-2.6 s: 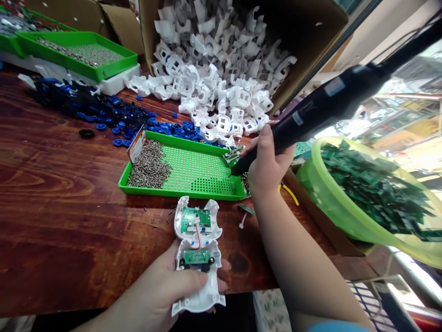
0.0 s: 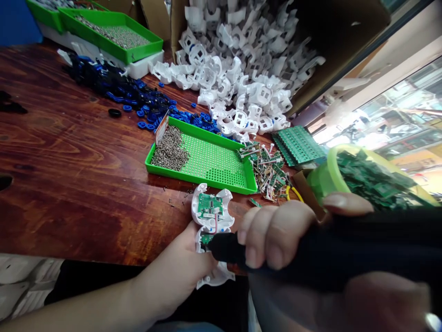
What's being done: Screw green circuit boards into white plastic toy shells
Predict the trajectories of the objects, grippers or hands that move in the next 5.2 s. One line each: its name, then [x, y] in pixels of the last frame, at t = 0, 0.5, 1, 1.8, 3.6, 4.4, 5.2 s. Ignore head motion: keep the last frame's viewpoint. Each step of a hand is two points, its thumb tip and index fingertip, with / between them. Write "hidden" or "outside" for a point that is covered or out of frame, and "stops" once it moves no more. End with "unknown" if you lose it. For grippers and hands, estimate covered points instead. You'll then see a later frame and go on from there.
black electric screwdriver: hidden [338, 123] [328, 121] [354, 203] [332, 161] [321, 112] [335, 166]
left hand: [232, 253]/[231, 213] [231, 240]/[229, 226] [232, 239]/[229, 229] [233, 243]/[232, 228] [230, 244]/[229, 228] stops

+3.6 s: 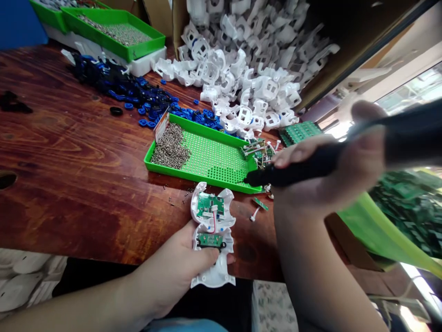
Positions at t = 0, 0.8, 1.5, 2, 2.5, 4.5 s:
black electric screwdriver: [345, 157] [333, 102] [350, 163] [322, 164] hidden hidden
white toy shell with wired circuit boards: [213, 234] [213, 235] [214, 238] [215, 240] [215, 242] outside
left hand: [230, 247]/[229, 230] [233, 247]/[230, 225] [233, 249]/[229, 227] [231, 250]/[230, 229] [229, 253]/[226, 218] unknown
right hand: [374, 125]/[360, 113] [282, 119]/[287, 117] [402, 102]/[377, 114] unknown

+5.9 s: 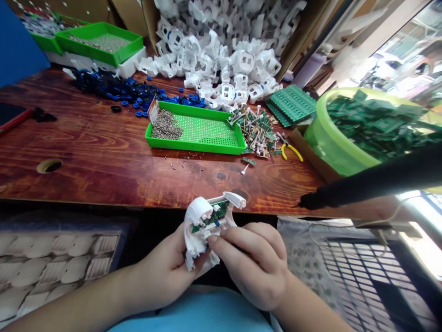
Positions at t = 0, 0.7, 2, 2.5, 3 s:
white toy shell with wired circuit boards: [209, 229] [212, 232] [229, 259] [227, 257] [229, 250]
left hand: [208, 256]/[217, 222] [209, 253]/[223, 222] [206, 269]/[237, 241] [199, 266]/[233, 238] [197, 241]/[226, 219]
right hand: [227, 250]/[212, 240] [232, 249]/[219, 240] [221, 274]/[226, 241] [219, 269]/[224, 235] [251, 313]/[254, 217]

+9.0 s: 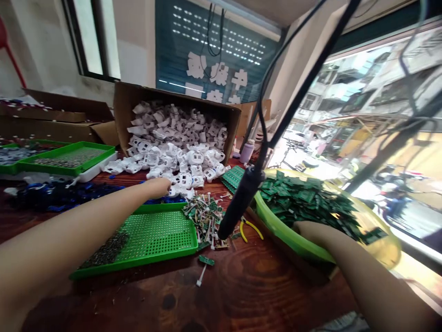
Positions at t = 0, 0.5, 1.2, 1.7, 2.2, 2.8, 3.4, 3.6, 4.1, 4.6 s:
white plastic toy shell: hidden [165, 173] outside outside hidden outside outside outside outside outside
green circuit board: hidden [320, 202] outside [166, 330] [167, 330] outside outside outside outside outside
left hand: [172, 193]/[171, 189] [161, 168]/[159, 161] outside outside outside outside outside outside outside outside
right hand: [286, 217]/[287, 217] [310, 198]/[311, 196] outside outside outside outside outside outside outside outside

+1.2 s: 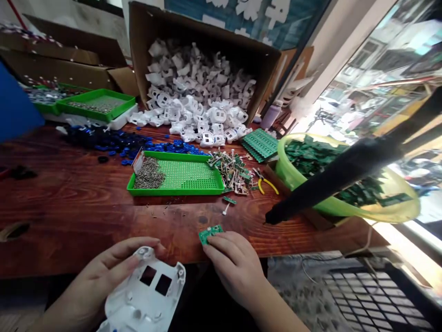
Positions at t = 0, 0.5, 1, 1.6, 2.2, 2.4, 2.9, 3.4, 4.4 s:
white plastic toy shell: [142, 302] [129, 304] [144, 329] [148, 316] [149, 314] [151, 313] [151, 316] [150, 318] [147, 320]
green circuit board: [211, 235] [205, 233] [205, 234] [160, 279] [160, 276] [161, 272] [163, 277] [160, 275] [155, 281]
left hand: [151, 255]/[152, 240] [138, 242]/[147, 233] [155, 264]/[169, 259] [144, 256]/[164, 245] [163, 289]/[161, 258] [163, 276]/[163, 256] [165, 280]/[162, 258] [162, 277]/[162, 256] [159, 291]/[155, 262]
right hand: [217, 255]/[206, 247] [214, 244]/[210, 240] [216, 244]/[214, 242] [177, 300]/[171, 292] [172, 291]/[171, 290] [172, 297]/[168, 292] [168, 280]/[175, 264] [175, 276]/[179, 252] [162, 298]/[168, 283]

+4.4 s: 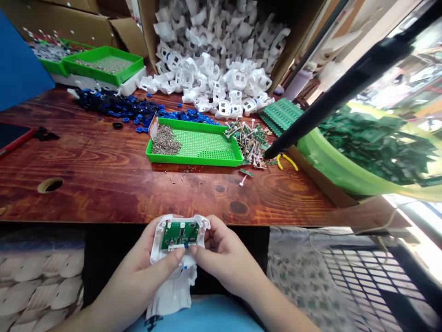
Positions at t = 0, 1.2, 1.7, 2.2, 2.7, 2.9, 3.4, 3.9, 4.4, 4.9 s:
white plastic toy shell: [175, 263] [176, 201] [178, 192] [176, 188] [169, 190] [171, 190] [169, 186] [170, 188] [174, 190] [201, 190]
green circuit board: [180, 234] [179, 178] [178, 171] [177, 168] [165, 169] [166, 169] [167, 168] [166, 168] [170, 170] [199, 174]
small blue plastic button: hidden hidden hidden hidden hidden [181, 185] [176, 191] [171, 193] [174, 194] hidden
left hand: [185, 241]/[177, 220] [180, 181]/[181, 172] [172, 170]/[176, 167] [165, 171]/[180, 165] [164, 180]/[168, 168] [166, 181]/[167, 167] [168, 182]/[167, 169] [166, 181]/[169, 168] [178, 190]/[174, 169] [201, 187]/[189, 165]
right hand: [187, 248]/[191, 237] [234, 167]/[233, 167] [203, 112]/[208, 110] [204, 113]/[209, 111] [179, 160]/[175, 157] [186, 195]/[171, 185] [173, 198]/[174, 200] [188, 193]/[178, 190] [194, 192]/[193, 189] [251, 174]/[251, 171]

